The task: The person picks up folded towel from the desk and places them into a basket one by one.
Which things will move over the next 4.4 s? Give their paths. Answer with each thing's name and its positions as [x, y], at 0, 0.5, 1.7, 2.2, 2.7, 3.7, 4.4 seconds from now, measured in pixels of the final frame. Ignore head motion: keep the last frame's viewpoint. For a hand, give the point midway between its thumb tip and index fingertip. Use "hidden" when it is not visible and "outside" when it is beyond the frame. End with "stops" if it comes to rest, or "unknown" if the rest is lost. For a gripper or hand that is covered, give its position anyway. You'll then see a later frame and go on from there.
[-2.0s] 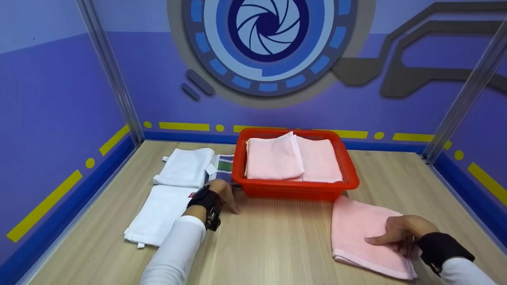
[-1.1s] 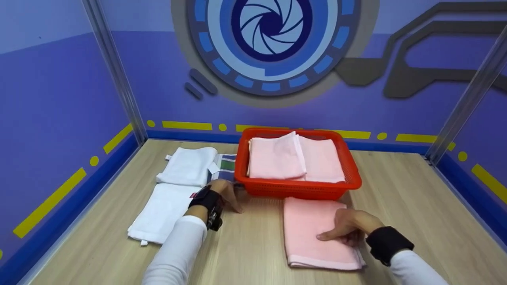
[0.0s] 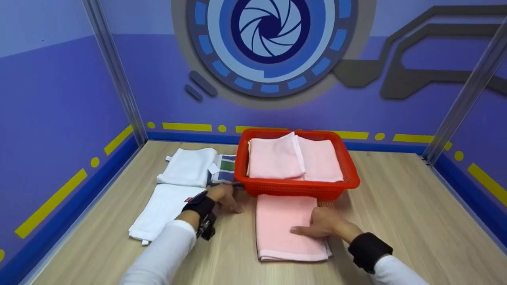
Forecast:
folded pink towel: [289, 227] [290, 227] [317, 148] [323, 159] stops
folded white towel with loop: [165, 211] [165, 211] [165, 211] [165, 211] [174, 215] [184, 215] [200, 218]
right hand: [306, 235] [313, 237] [340, 148] [362, 166] [372, 220] stops

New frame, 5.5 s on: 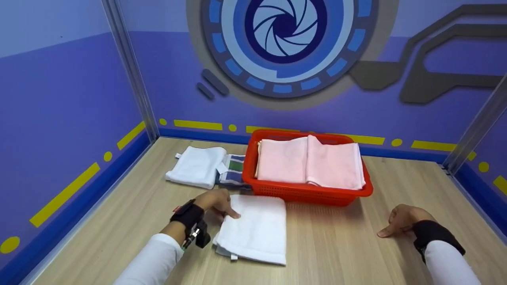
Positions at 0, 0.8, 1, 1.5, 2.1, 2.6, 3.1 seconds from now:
folded white towel with loop: [253, 228] [274, 229] [279, 229] [291, 231] [297, 232] stops
left hand: [237, 217] [256, 219] [261, 219] [271, 219] [277, 221] stops
right hand: [387, 232] [388, 231] [387, 233] [390, 236] [349, 231] [321, 232] [320, 236]

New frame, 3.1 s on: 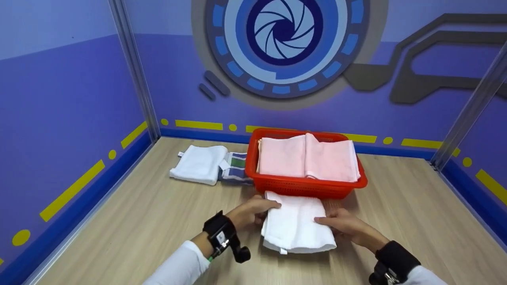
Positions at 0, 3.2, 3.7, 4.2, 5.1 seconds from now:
folded white towel with loop: [297, 223] [285, 155] stops
folded white towel: [200, 164] [204, 205] [227, 210] [254, 217] [292, 220]
left hand: [282, 211] [210, 209] [232, 214] [260, 222] [302, 226]
right hand: [319, 225] [376, 217] stops

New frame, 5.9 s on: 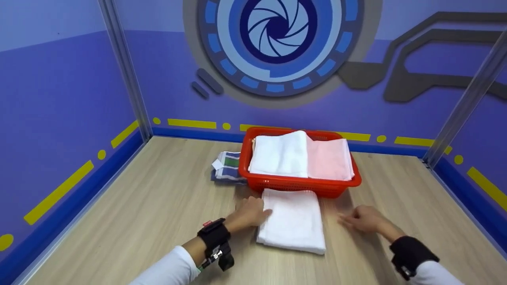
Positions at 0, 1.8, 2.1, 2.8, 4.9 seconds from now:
folded white towel: [292, 220] [330, 158] stops
left hand: [267, 216] [252, 141] [220, 159] [228, 167] unknown
right hand: [347, 223] [377, 164] [377, 210] [372, 219] unknown

